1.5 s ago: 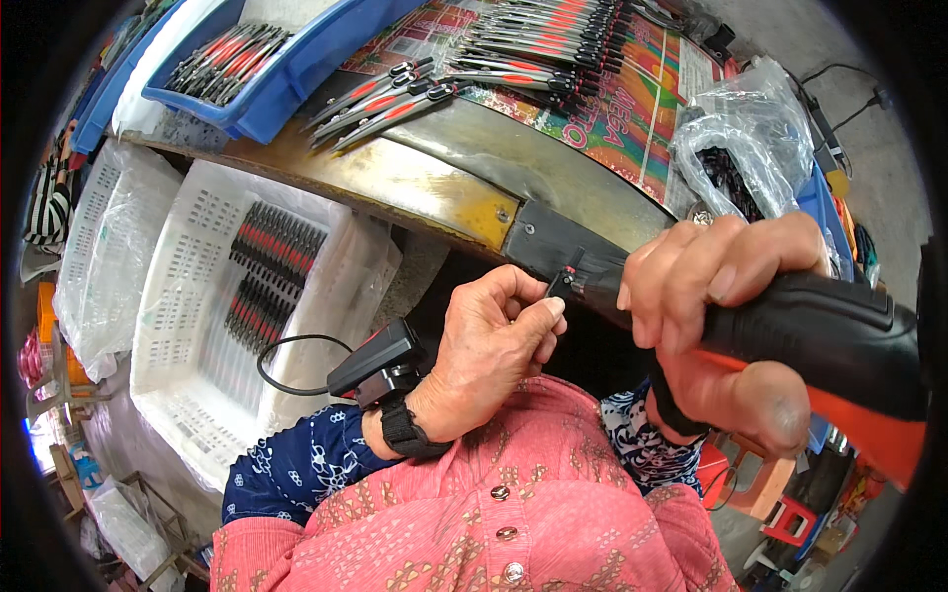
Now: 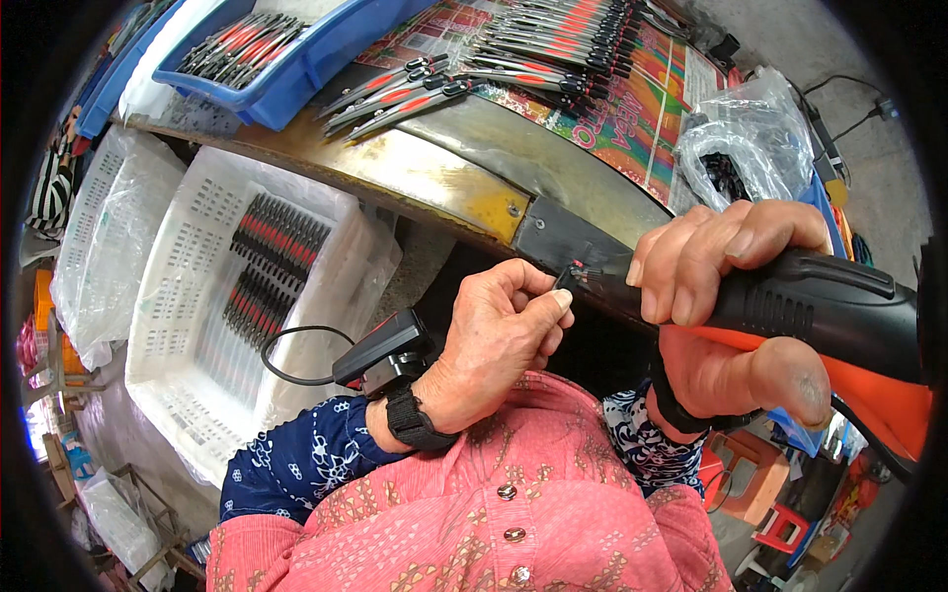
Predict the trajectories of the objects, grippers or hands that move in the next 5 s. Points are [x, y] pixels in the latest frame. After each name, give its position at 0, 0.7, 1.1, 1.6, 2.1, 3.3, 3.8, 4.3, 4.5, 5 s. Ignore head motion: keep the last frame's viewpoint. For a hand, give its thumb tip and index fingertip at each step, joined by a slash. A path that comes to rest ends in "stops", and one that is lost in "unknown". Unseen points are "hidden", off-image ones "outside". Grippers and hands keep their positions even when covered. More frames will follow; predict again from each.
black and orange electric screwdriver: [792, 318] [776, 259] [770, 257] [794, 302] [840, 350] [837, 314] [844, 337] [831, 355] [824, 362] [808, 337]
silver, red and black drawing compass: [563, 281] [562, 282] [561, 283] [561, 279] [455, 152] [418, 115] stops
silver, red and black drawing compass: [529, 78] [529, 78] [529, 78] [529, 78] [529, 78] [588, 62] [623, 41] [597, 254] [572, 287] [569, 285]
left hand: [568, 293]/[563, 296] [566, 293]/[558, 301] [566, 293]/[559, 304] [564, 290]/[558, 298] [464, 161]/[456, 133] [547, 93]/[550, 82] [581, 70]/[598, 40] [557, 263]/[550, 235] [549, 293]/[547, 277] [561, 289]/[557, 289]
right hand: [827, 421]/[735, 227] [810, 355]/[688, 184] [803, 332]/[678, 174] [719, 344]/[679, 188] [834, 432]/[772, 255] [790, 343]/[782, 247] [823, 380]/[791, 265] [814, 479]/[797, 292] [807, 489]/[786, 298] [798, 474]/[757, 264]

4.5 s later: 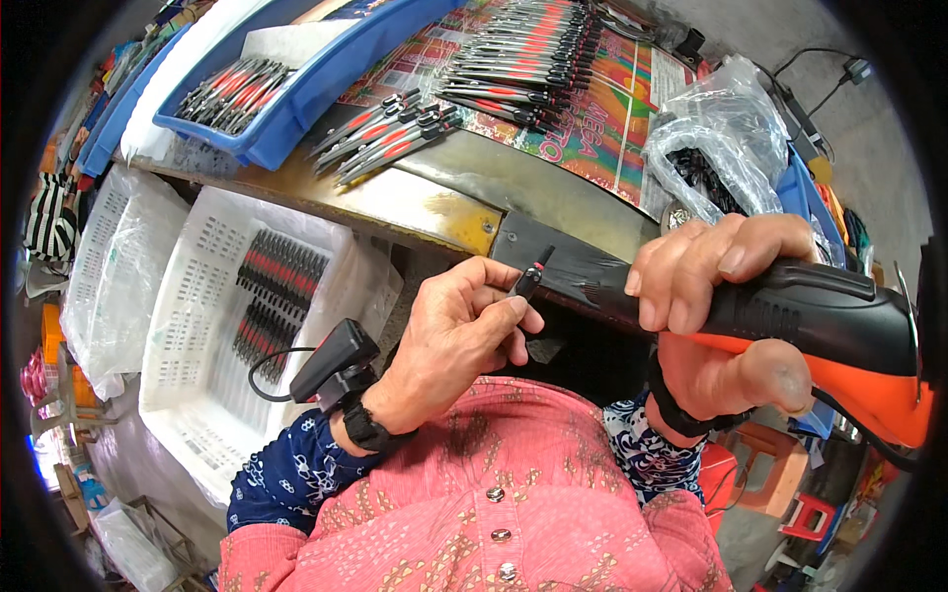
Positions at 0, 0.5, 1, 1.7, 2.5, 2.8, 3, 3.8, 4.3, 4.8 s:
black and orange electric screwdriver: [785, 323] [757, 298] [736, 280] [721, 254] [725, 275] [712, 264] [705, 258] [681, 218] [709, 243] [775, 282]
silver, red and black drawing compass: [524, 284] [534, 286] [532, 285] [532, 285] [533, 285] [530, 285] [531, 284] [531, 284] [532, 285] [410, 209]
left hand: [525, 300]/[525, 286] [539, 295]/[536, 297] [541, 299]/[539, 297] [542, 298]/[538, 303] [544, 298]/[540, 300] [545, 299]/[540, 301] [544, 299]/[540, 304] [540, 298]/[537, 308] [546, 294]/[539, 300] [449, 220]/[427, 184]
right hand: [792, 457]/[734, 266] [772, 439]/[695, 238] [767, 414]/[680, 218] [758, 381]/[666, 200] [764, 390]/[667, 208] [763, 386]/[660, 204] [755, 377]/[656, 200] [690, 260]/[615, 167] [671, 283]/[609, 181] [810, 336]/[728, 211]

